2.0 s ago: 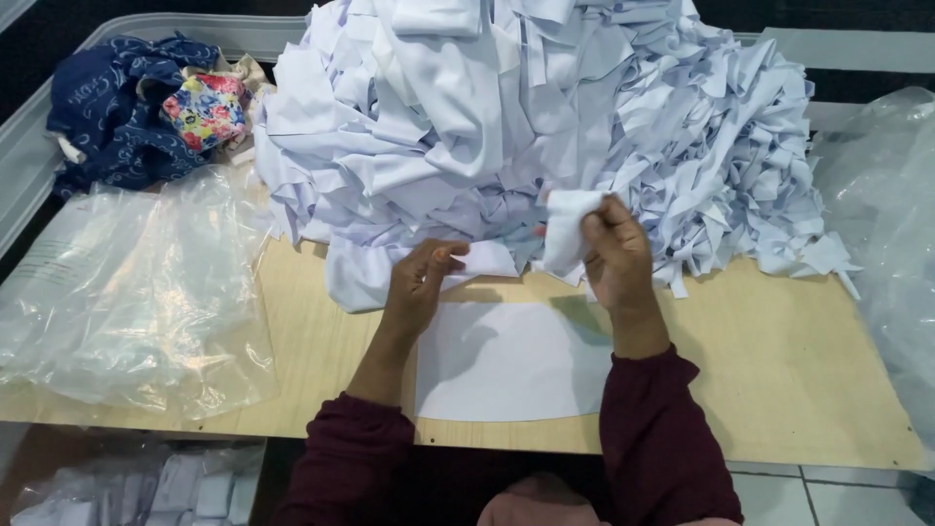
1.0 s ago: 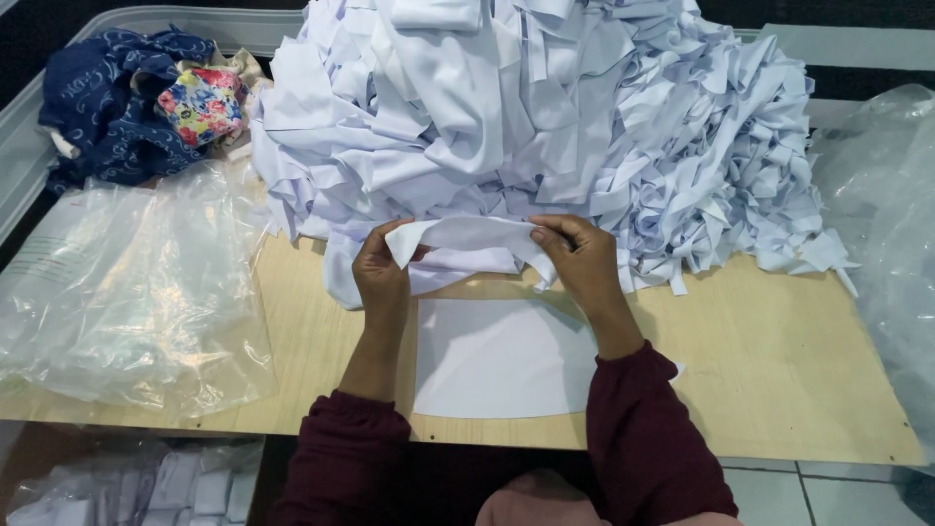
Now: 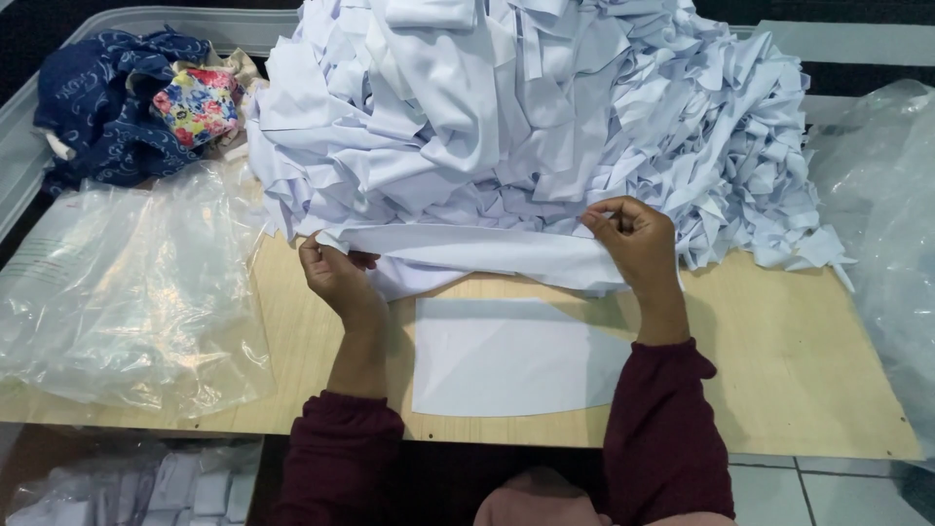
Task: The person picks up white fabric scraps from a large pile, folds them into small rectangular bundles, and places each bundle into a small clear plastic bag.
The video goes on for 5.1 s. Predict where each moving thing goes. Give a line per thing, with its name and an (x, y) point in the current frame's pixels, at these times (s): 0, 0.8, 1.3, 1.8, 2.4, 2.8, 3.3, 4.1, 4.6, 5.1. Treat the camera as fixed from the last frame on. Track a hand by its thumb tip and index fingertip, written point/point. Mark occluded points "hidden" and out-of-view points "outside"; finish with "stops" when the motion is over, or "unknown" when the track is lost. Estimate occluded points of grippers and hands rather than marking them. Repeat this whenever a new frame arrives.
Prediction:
narrow white fabric strip: (475, 251) (480, 297) (496, 302) (496, 302) (496, 302) (496, 302) (496, 302) (558, 277) hidden hidden
large pointed white fabric scrap: (468, 259) (468, 259) (528, 235) (598, 225) (618, 214) stops
tapered white fabric scrap: (343, 271) (343, 271) (343, 271) (394, 238) (362, 217) (487, 278) (528, 370) (516, 359) (556, 355) (445, 303)
left hand: (326, 243)/(331, 237) (383, 237)/(375, 225) (456, 250)/(459, 243) (356, 220)/(362, 227) (324, 210)/(319, 215) (503, 280)/(495, 240) (460, 349)/(457, 349) (456, 293)/(440, 261) (440, 246)/(439, 200) (386, 291)/(499, 280)
right hand: (586, 215)/(590, 214) (525, 235)/(538, 219) (593, 188)/(595, 186) (701, 179)/(719, 165) (555, 228)/(552, 214) (500, 304)/(512, 203) (608, 343)/(617, 332) (645, 206)/(640, 205) (455, 327)/(452, 317) (463, 300)/(456, 302)

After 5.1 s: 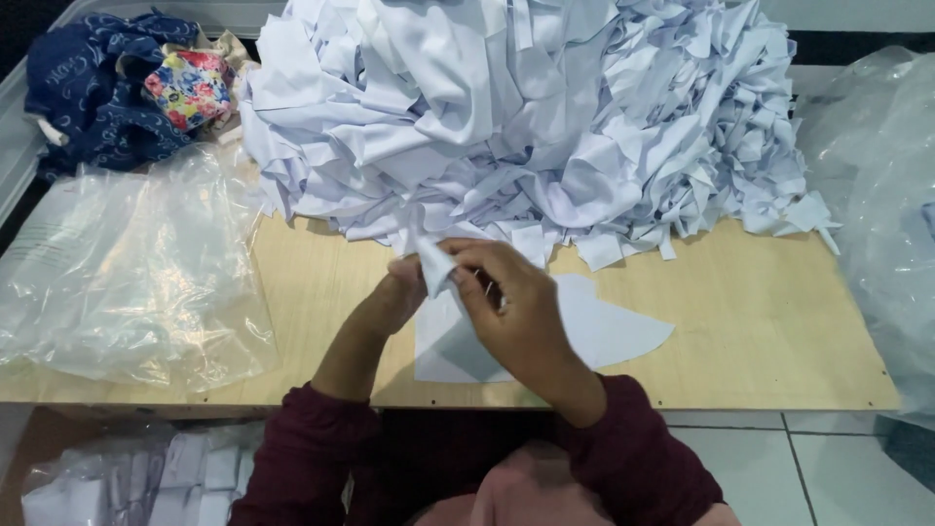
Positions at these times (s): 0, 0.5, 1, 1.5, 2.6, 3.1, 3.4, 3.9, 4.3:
large pointed white fabric scrap: (595, 178) (595, 178) (595, 178) (595, 178) (587, 178) (692, 137) (639, 167) (504, 243) (490, 274)
tapered white fabric scrap: (438, 266) (591, 287) (525, 327) (522, 325) (529, 328) stops
left hand: (381, 256)/(490, 248) (434, 284)/(443, 261) (427, 321)/(420, 307) (422, 320)/(417, 316) (448, 316)/(419, 288) (470, 293)/(459, 272) (444, 285)/(434, 270) (496, 271)/(460, 223) (454, 239)/(469, 244)
right hand: (456, 261)/(449, 265) (754, 264)/(823, 244) (635, 323)/(645, 320) (644, 334)/(648, 319) (588, 167)/(591, 164) outside/(792, 26) unknown

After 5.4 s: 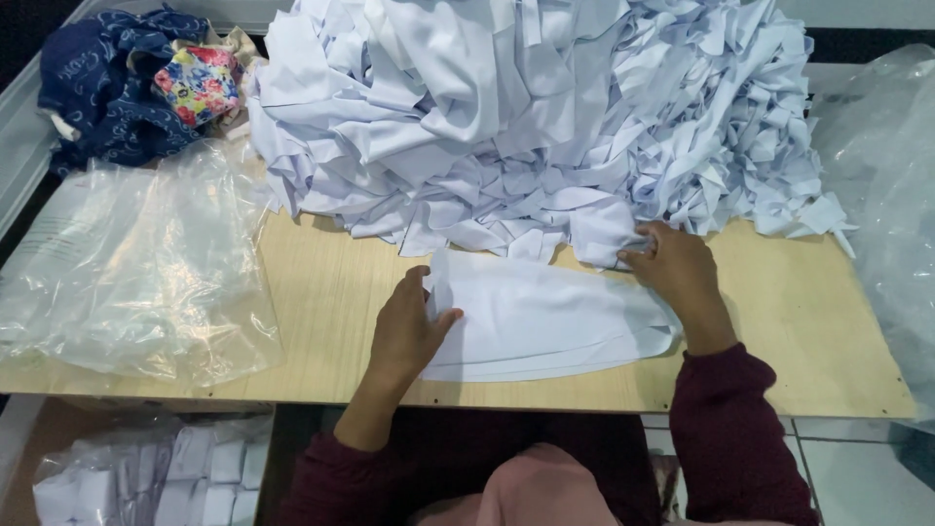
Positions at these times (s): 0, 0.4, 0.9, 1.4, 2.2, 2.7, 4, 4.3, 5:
large pointed white fabric scrap: (541, 307) (532, 310) (536, 316) (535, 317) (535, 323) (532, 326) (516, 326) (513, 331) (524, 328)
left hand: (456, 307)/(422, 273) (423, 296)/(423, 300) (434, 306)/(431, 306) (438, 311)/(417, 291) (453, 369)/(447, 364) (494, 408)/(503, 358) (454, 289)/(453, 276) (446, 300)/(452, 293) (440, 280)/(442, 277)
right hand: (624, 249)/(639, 225) (618, 287)/(620, 282) (647, 296)/(644, 296) (607, 311)/(614, 295) (577, 366)/(578, 361) (569, 285)/(534, 261) (554, 299)/(558, 293) (561, 305)/(555, 296) (601, 290)/(602, 289)

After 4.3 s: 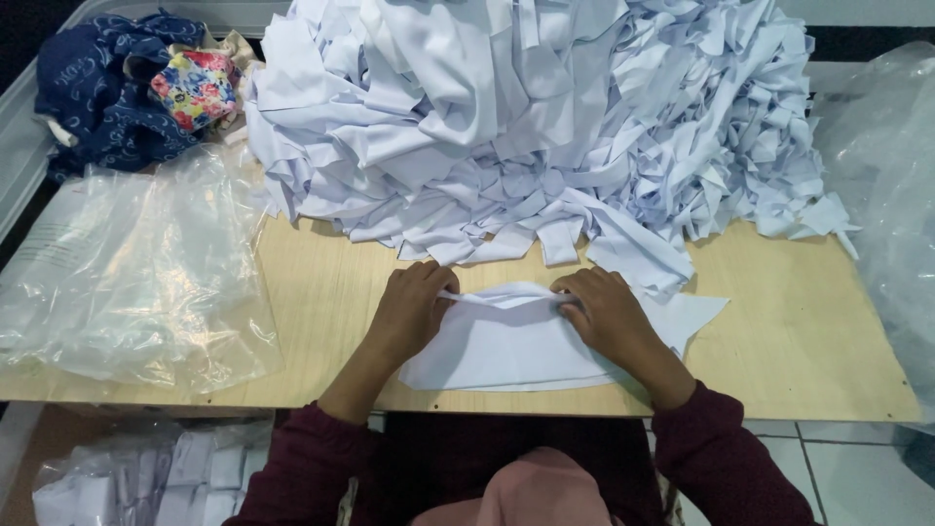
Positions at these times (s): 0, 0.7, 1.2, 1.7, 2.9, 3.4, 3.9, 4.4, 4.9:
white fabric panel with curved edge: (519, 387) (519, 387) (519, 387) (519, 387) (520, 357) (519, 344) (513, 337) (528, 339) (545, 340)
large pointed white fabric scrap: (514, 333) (525, 330) (573, 281) (605, 196) stops
tapered white fabric scrap: hidden hidden (473, 337) (512, 331) (522, 367) hidden hidden hidden hidden
left hand: (446, 302)/(452, 295) (440, 282)/(442, 278) (426, 297)/(427, 289) (441, 296)/(439, 287) (441, 392)/(439, 380) (434, 350)/(436, 347) (411, 317)/(405, 321) (530, 392)/(517, 331) (529, 393)/(517, 333)
right hand: (563, 306)/(557, 297) (603, 292)/(604, 290) (643, 201)/(639, 209) (561, 294)/(559, 276) (609, 376)/(607, 364) (561, 343)/(567, 343) (561, 327)/(574, 322) (586, 327)/(595, 316) (631, 324)/(623, 312)

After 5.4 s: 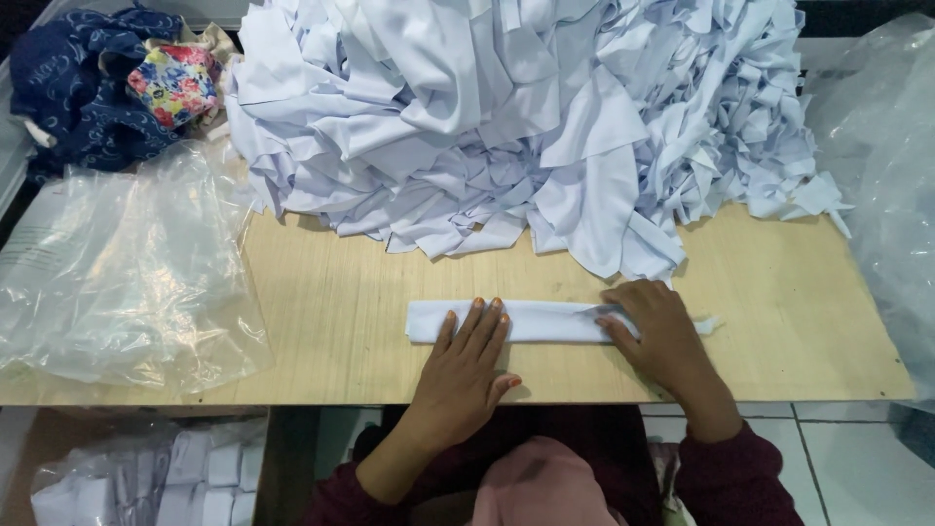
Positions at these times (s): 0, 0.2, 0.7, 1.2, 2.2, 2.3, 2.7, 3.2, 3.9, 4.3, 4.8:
white fabric panel with curved edge: (533, 321) (529, 321) (522, 320) (480, 320) (495, 320) (495, 321) (488, 319) (484, 320) (499, 318) stops
left hand: (519, 376)/(506, 318) (521, 376)/(506, 317) (572, 382)/(555, 323) (552, 353)/(533, 316) (447, 317)/(444, 306) (448, 315)/(443, 314) (423, 310)/(429, 305) (413, 331)/(422, 325) (481, 339)/(482, 319) (475, 320)/(485, 316) (465, 336)/(465, 329)
right hand: (602, 325)/(608, 301) (634, 345)/(633, 305) (663, 333)/(658, 318) (561, 311)/(555, 309) (536, 343)/(528, 304) (536, 342)/(527, 305) (535, 343)/(529, 303) (537, 340)/(536, 324) (537, 330)/(536, 321) (537, 330)/(536, 321) (535, 333)/(532, 301)

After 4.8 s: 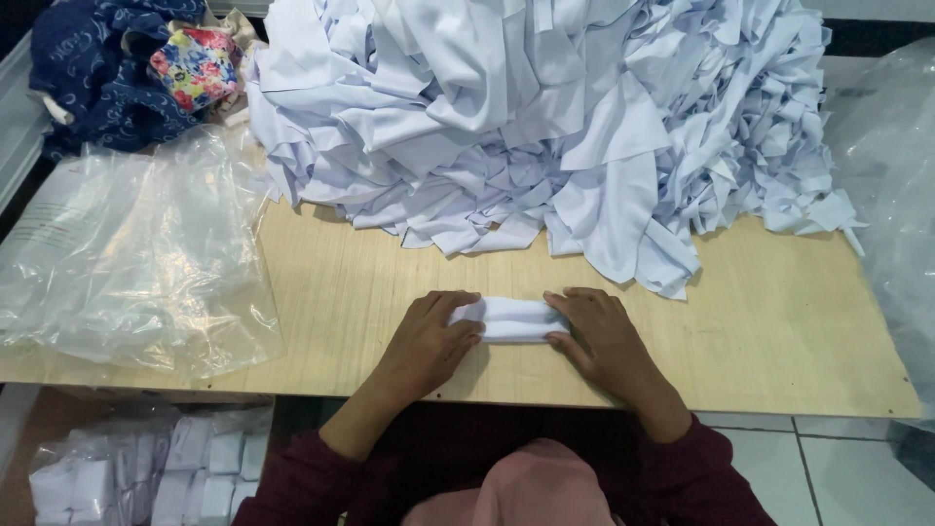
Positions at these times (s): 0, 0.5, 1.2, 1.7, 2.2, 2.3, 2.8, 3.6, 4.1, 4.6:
white fabric panel with curved edge: (508, 320) (538, 324) (534, 335) (534, 336) (541, 310) (541, 308) (541, 305) (548, 287) (545, 292) (538, 319)
left hand: (477, 334)/(476, 328) (532, 393)/(534, 366) (519, 357)/(508, 355) (490, 363)/(509, 366) (518, 320)/(519, 319) (520, 315)/(517, 315) (522, 303)/(516, 292) (531, 273)/(522, 270) (528, 308)/(526, 283) (512, 314)/(510, 306)
right hand: (547, 335)/(545, 303) (559, 287)/(532, 284) (549, 369)/(545, 352) (536, 402)/(529, 390) (544, 331)/(545, 337) (544, 326)/(550, 326) (542, 348)/(543, 332) (558, 283)/(572, 269) (557, 300)/(571, 271) (563, 360)/(556, 345)

